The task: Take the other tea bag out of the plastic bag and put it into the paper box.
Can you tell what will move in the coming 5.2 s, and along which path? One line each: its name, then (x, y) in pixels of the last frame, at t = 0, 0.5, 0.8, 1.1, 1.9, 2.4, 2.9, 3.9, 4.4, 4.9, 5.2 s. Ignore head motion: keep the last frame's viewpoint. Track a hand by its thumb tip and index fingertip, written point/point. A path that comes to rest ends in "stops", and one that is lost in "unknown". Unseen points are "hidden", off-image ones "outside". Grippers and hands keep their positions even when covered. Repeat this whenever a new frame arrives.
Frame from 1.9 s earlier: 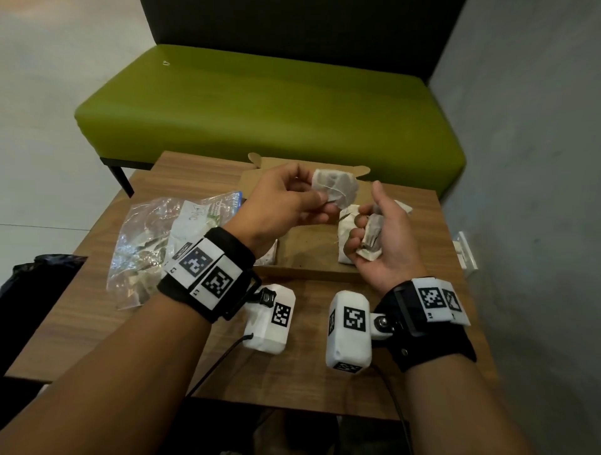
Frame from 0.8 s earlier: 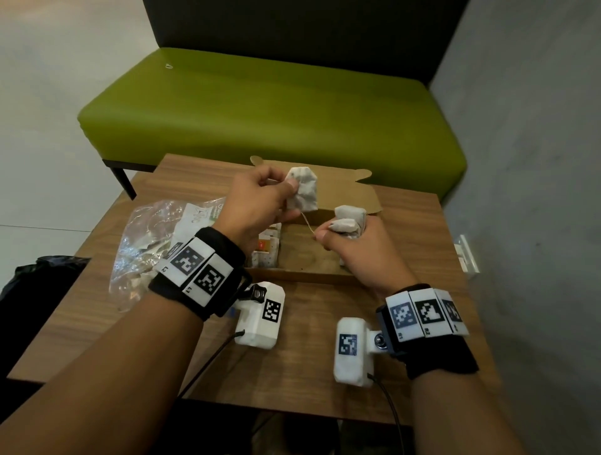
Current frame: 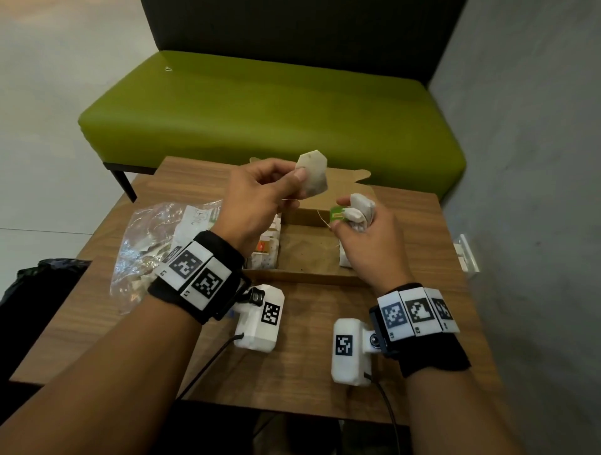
bunch of white tea bags: (360, 211) (355, 212) (369, 200) (368, 197) (378, 194) (368, 199) (404, 208) (393, 244) (386, 234) (373, 233) (376, 232)
white tea bag with green tag: (312, 174) (299, 187) (314, 221) (319, 229) (324, 226) (318, 221) (352, 230) (355, 256) (357, 261) hidden hidden
left hand: (301, 171)/(305, 176) (291, 178)/(294, 182) (318, 211)/(308, 217) (322, 223)/(318, 213) (323, 213)/(323, 210) (322, 204)/(314, 199) (354, 210)/(360, 206) (354, 248)/(349, 236) (385, 224)/(374, 212) (334, 218)/(341, 212) (321, 222)/(332, 201)
right hand: (334, 218)/(333, 204) (320, 215)/(325, 211) (329, 203)/(337, 198) (329, 199)/(339, 195) (343, 197)/(345, 191) (332, 205)/(334, 206) (365, 209)/(368, 214) (387, 218)/(377, 226) (379, 212)/(362, 212) (363, 213)/(357, 211) (353, 206)/(352, 212)

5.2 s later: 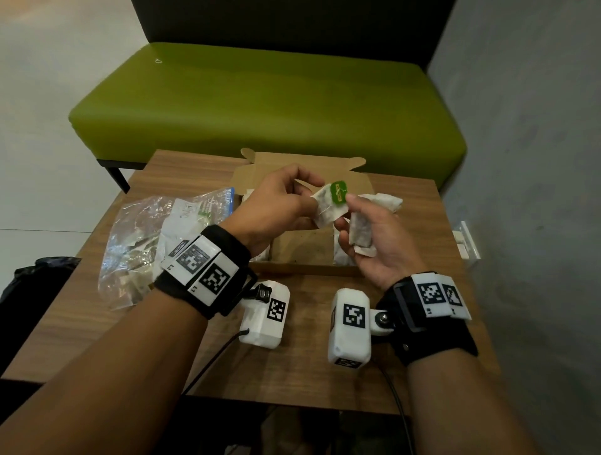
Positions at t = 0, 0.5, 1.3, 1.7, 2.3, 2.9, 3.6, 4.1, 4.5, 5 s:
bunch of white tea bags: (368, 220) (376, 199) (389, 222) (380, 217) (370, 227) (383, 212) (400, 236) (407, 235) (402, 235) (400, 232)
white tea bag with green tag: (330, 204) (330, 226) (350, 248) hidden hidden hidden hidden hidden hidden hidden
white tea bag with green tag: hidden hidden hidden hidden (332, 198) (350, 226) (351, 245) (354, 248) (356, 250) (351, 252)
left hand: (312, 211)/(322, 189) (332, 208)/(332, 208) (352, 226)/(338, 225) (376, 234)/(362, 221) (323, 202)/(326, 186) (359, 232)/(355, 205) (353, 222)/(353, 222) (349, 256)/(347, 241) (360, 246)/(355, 214) (364, 227)/(354, 220)
right hand: (344, 194)/(343, 200) (340, 207)/(342, 205) (383, 204)/(375, 193) (384, 189)/(356, 194) (365, 185)/(355, 195) (346, 219)/(352, 216) (402, 191)/(392, 211) (423, 191)/(400, 211) (420, 191)/(392, 210) (425, 190)/(387, 207)

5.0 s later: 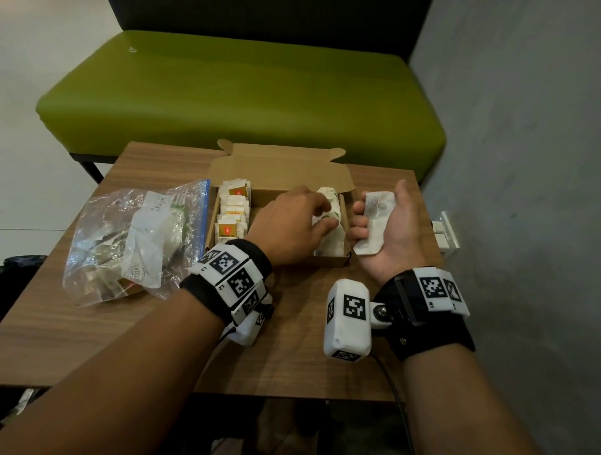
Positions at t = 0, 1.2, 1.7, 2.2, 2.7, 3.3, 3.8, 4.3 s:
bunch of white tea bags: (376, 221) (354, 190) (370, 211) (360, 199) (352, 200) (346, 201) (342, 201) (334, 193)
white tea bag with green tag: hidden (311, 190) (298, 209) (302, 201) (299, 203) (298, 205) (294, 212) (294, 212)
left hand: (340, 217)/(331, 211) (315, 182)/(315, 176) (296, 188)/(300, 191) (294, 183)/(292, 184) (290, 182)/(295, 182) (290, 186)/(293, 187) (312, 167)/(301, 166) (323, 206)/(320, 186)
right hand: (400, 180)/(362, 197) (317, 190)/(322, 185) (366, 182)/(362, 187) (362, 174)/(351, 169) (353, 183)/(341, 173) (350, 184)/(333, 180) (349, 178)/(331, 175) (338, 183)/(312, 183)

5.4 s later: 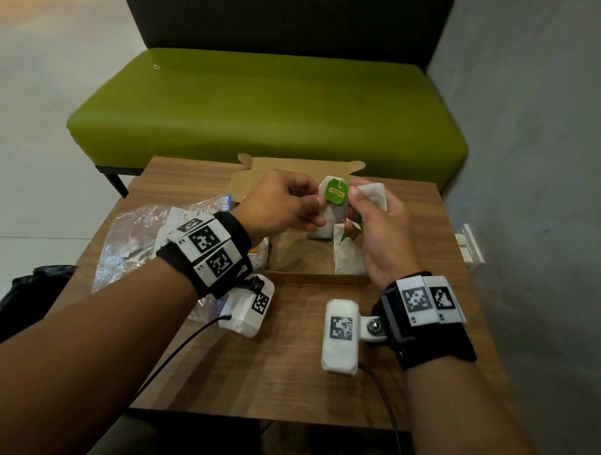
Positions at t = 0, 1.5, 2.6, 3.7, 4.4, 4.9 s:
white tea bag with green tag: (333, 198) (317, 202) (315, 210) (321, 225) (320, 223) (315, 229)
white tea bag with green tag: (372, 197) (355, 200) (353, 198) (361, 215) (359, 214) (351, 202)
left hand: (323, 199)/(322, 205) (320, 195)/(319, 200) (320, 202)/(315, 213) (312, 220)/(311, 219) (311, 214)/(299, 223) (344, 204)/(335, 195)
right hand: (352, 189)/(347, 183) (326, 202)/(335, 191) (326, 196)/(333, 193) (362, 201)/(353, 190) (357, 210)/(351, 188) (355, 196)/(345, 174)

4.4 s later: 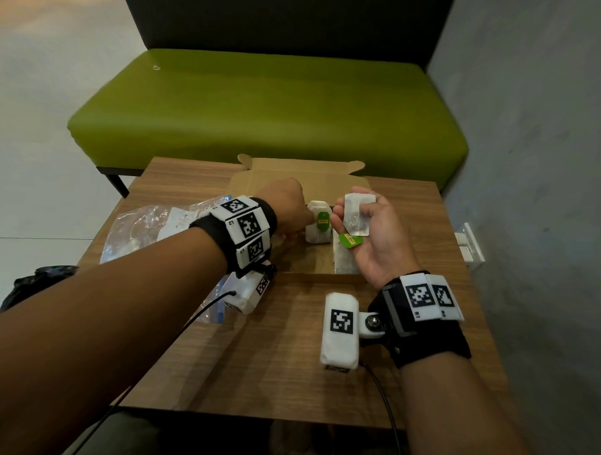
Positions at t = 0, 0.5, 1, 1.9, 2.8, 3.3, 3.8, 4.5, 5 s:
white tea bag with green tag: (358, 213) (349, 201) (326, 176) (328, 187) (320, 199) (298, 232) (289, 237) (298, 239) (295, 256)
left hand: (311, 214)/(298, 223) (343, 203)/(334, 195) (318, 181)/(310, 180) (325, 194)/(319, 195) (321, 192)/(328, 191) (320, 198)/(322, 194) (288, 218)/(287, 214) (289, 225)/(288, 227) (293, 241)/(285, 235)
right hand: (356, 209)/(350, 187) (354, 195)/(344, 174) (326, 206)/(320, 202) (337, 198)/(346, 192) (339, 186)/(344, 191) (334, 193)/(332, 187) (324, 211)/(323, 210) (335, 205)/(330, 209) (334, 205)/(329, 210)

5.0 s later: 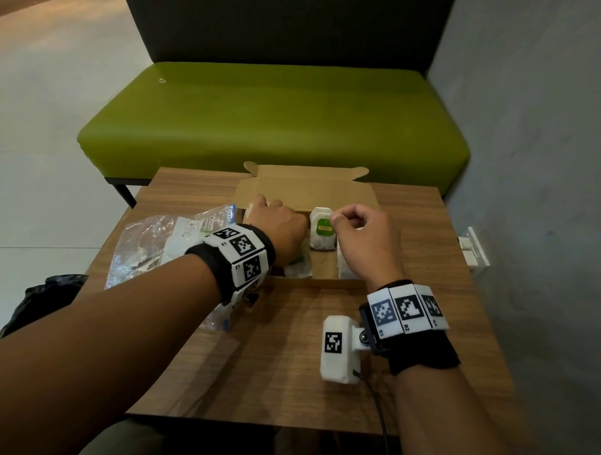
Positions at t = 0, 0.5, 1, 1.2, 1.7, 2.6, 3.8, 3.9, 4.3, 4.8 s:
clear plastic zip bag: (161, 240) (161, 240) (161, 240) (161, 240) (161, 240) (161, 240) (130, 284) (127, 281) (117, 283) (110, 289)
white tea bag with green tag: (299, 264) (293, 255) (319, 211) (320, 214) (320, 241) hidden (299, 238) stops
left hand: (296, 248)/(288, 243) (305, 222)/(309, 220) (321, 191)/(320, 189) (319, 197)/(318, 196) (318, 228)/(318, 223) (260, 169)/(246, 183) (142, 227)/(159, 242) (143, 224)/(162, 236) (149, 226)/(166, 249) (148, 228)/(163, 248)
right hand: (336, 212)/(331, 217) (337, 222)/(328, 209) (321, 218)/(315, 209) (325, 219)/(322, 209) (349, 214)/(346, 210) (291, 228)/(288, 230) (208, 260)/(216, 249) (218, 259)/(204, 247) (189, 258)/(182, 250) (191, 270)/(198, 264)

